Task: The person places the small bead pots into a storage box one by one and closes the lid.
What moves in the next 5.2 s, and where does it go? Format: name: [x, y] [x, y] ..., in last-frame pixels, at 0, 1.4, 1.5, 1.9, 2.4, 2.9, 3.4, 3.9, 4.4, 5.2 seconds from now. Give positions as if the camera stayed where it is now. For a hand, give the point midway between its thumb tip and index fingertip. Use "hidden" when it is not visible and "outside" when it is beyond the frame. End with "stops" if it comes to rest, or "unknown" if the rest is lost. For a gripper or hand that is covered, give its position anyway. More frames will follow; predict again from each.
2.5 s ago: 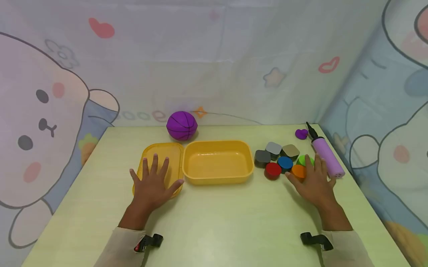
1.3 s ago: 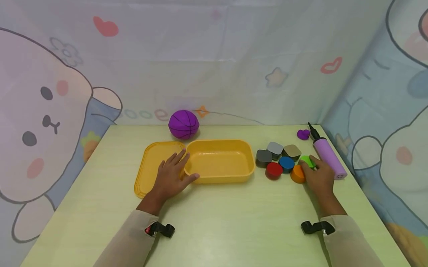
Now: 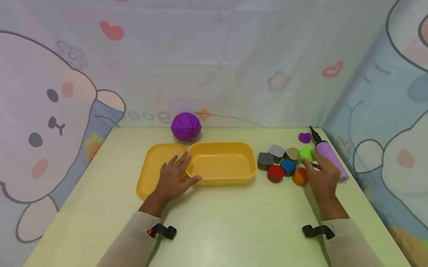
green round bead pot: [307, 154] [229, 149] [226, 150] [215, 155] [206, 159] [200, 159] stops
right hand: [298, 153] [225, 149] [222, 150] [212, 154] [203, 159] [201, 160] [207, 151] [224, 145] [247, 147] [284, 161]

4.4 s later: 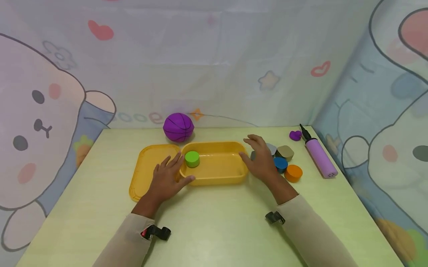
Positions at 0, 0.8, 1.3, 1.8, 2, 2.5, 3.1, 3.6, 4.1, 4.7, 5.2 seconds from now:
orange round bead pot: [293, 174] [293, 174] [293, 174] [294, 172] [294, 172] [294, 171] [298, 165] [290, 161] [266, 154] [240, 152] [223, 154]
right hand: [239, 146] [276, 159] [283, 165] [285, 169] [285, 169] [286, 168] [291, 163] [284, 161] [261, 154] [235, 152] [220, 154]

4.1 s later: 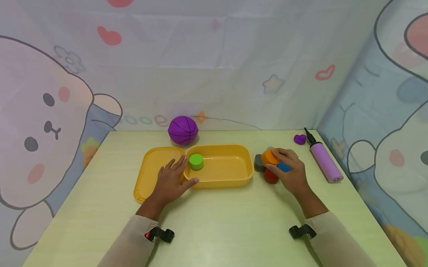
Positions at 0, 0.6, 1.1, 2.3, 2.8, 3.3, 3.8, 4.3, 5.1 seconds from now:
orange round bead pot: [270, 157] [244, 155] [228, 157] [204, 171] [200, 172] [195, 172] stops
right hand: [265, 157] [240, 155] [224, 157] [202, 169] [202, 170] [202, 170] [207, 162] [226, 156] [264, 156]

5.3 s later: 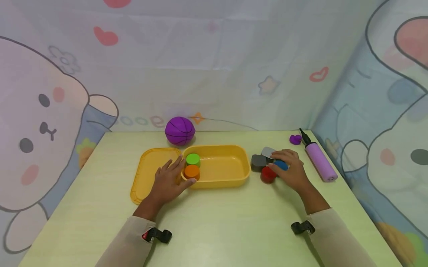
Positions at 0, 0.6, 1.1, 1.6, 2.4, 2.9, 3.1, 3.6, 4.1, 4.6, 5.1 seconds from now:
blue round bead pot: [281, 166] [280, 167] [280, 168] [280, 168] [281, 167] [283, 161] [282, 160] [274, 155] [251, 151] [235, 152] [223, 157]
right hand: [265, 159] [275, 165] [277, 166] [276, 168] [278, 167] [281, 163] [280, 162] [271, 158] [250, 155] [234, 155] [223, 158]

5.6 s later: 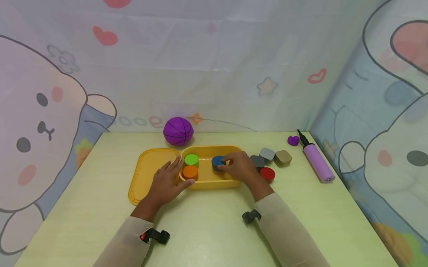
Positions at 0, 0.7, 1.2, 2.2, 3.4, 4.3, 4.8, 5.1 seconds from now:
blue round bead pot: [219, 162] [210, 160] [207, 162] stops
right hand: [218, 162] [210, 160] [208, 161] [217, 154] [259, 158] [265, 170] stops

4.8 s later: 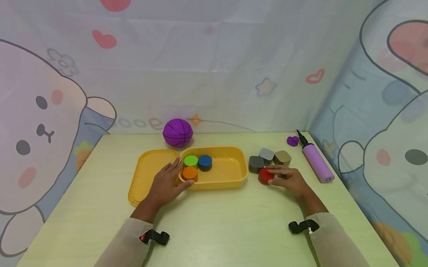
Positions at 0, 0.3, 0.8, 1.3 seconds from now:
red round bead pot: [265, 176] [266, 176] [269, 170] [264, 160]
right hand: [263, 173] [263, 172] [267, 167] [264, 159]

